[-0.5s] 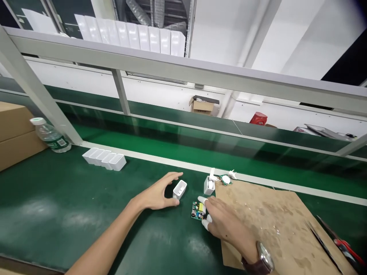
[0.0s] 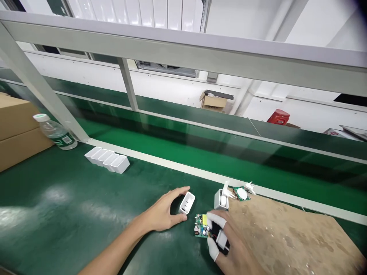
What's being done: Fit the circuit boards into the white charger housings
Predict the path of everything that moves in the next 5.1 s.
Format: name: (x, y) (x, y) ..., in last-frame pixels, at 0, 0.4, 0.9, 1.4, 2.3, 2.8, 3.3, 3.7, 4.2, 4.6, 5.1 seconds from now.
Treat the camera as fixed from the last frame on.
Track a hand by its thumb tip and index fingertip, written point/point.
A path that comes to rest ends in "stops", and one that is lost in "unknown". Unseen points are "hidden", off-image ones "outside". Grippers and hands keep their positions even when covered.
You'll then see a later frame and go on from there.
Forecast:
white charger housing: (187, 203) (192, 213) (192, 215) (193, 215) (195, 216) (189, 215) (191, 213) (192, 214) (199, 220) (198, 221) (194, 201)
green circuit board with plug cap: (202, 225) (204, 219) (202, 220) (202, 218) (197, 210) (188, 207) (189, 206) (189, 208) (191, 204) (192, 202) (194, 199)
left hand: (183, 217)/(189, 188) (189, 223)/(196, 198) (188, 222)/(196, 196) (189, 223)/(196, 196) (186, 226)/(194, 197) (182, 224)/(182, 185) (186, 215)/(186, 184) (186, 215)/(187, 186) (200, 232)/(195, 204) (199, 231)/(197, 205) (198, 212)/(193, 183)
right hand: (215, 236)/(209, 216) (214, 241)/(217, 219) (211, 240)/(212, 218) (211, 237)/(213, 214) (202, 236)/(201, 213) (199, 227)/(190, 215) (201, 225)/(193, 212) (201, 228)/(191, 219) (209, 224)/(194, 217) (209, 222)/(197, 215) (236, 219)/(234, 204)

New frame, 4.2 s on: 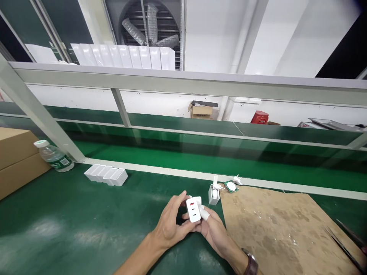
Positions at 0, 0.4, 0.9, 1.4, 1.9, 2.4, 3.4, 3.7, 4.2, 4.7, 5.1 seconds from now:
white charger housing: (194, 209) (193, 211) (190, 198) (207, 186) (206, 190) stops
green circuit board with plug cap: (187, 201) (188, 198) (190, 196) (207, 184) stops
white charger housing: (119, 177) (119, 177) (119, 177) (119, 177) (119, 177) (166, 186) (177, 196) (176, 197) (176, 199) (183, 202) (182, 203)
green circuit board with plug cap: (231, 186) (231, 186) (231, 186) (231, 186) (228, 188) (220, 196) (198, 218) (195, 219) (198, 201) (194, 205) (190, 205)
white charger housing with board inside: (214, 195) (214, 195) (215, 193) (213, 186) (214, 190) stops
left hand: (194, 217)/(186, 192) (193, 217)/(188, 192) (193, 205)/(186, 182) (222, 197)/(207, 168) (140, 174)/(135, 165) (163, 192)/(162, 195) (180, 205)/(178, 181) (181, 211)/(177, 180) (167, 197)/(171, 181) (185, 212)/(182, 186) (183, 210)/(183, 186)
right hand: (200, 207)/(189, 207) (200, 207)/(192, 205) (221, 201)/(218, 190) (222, 198)/(222, 182) (229, 197)/(227, 190) unknown

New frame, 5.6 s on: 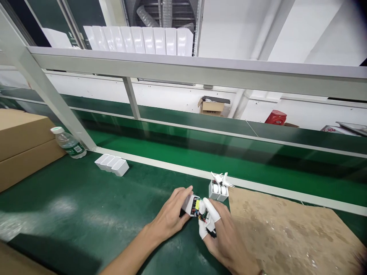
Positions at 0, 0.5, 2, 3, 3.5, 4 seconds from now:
white charger housing: (190, 205) (191, 205) (196, 210) (194, 209) (193, 206) (195, 207)
green circuit board with plug cap: (198, 207) (199, 207) (193, 206) (192, 201) (189, 202) (191, 204)
left hand: (188, 210)/(193, 188) (190, 211)/(193, 188) (190, 207)/(191, 187) (193, 214)/(183, 179) (190, 207)/(186, 182) (193, 217)/(186, 182)
right hand: (207, 222)/(205, 202) (207, 220)/(207, 202) (206, 219)/(202, 203) (204, 215)/(196, 210) (201, 216)/(194, 209) (200, 213)/(196, 205)

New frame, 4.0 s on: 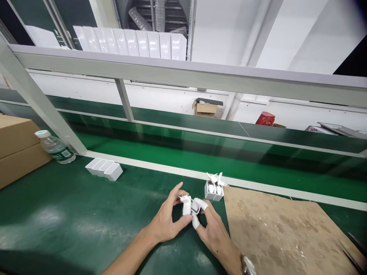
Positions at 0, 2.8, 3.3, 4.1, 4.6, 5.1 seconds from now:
white charger housing: (192, 209) (207, 191) (207, 191) (207, 191) (205, 187) (205, 184)
green circuit board with plug cap: (188, 205) (207, 187) (207, 187) (207, 187) (205, 185) (205, 183)
left hand: (190, 218)/(182, 184) (123, 175)/(105, 164) unknown

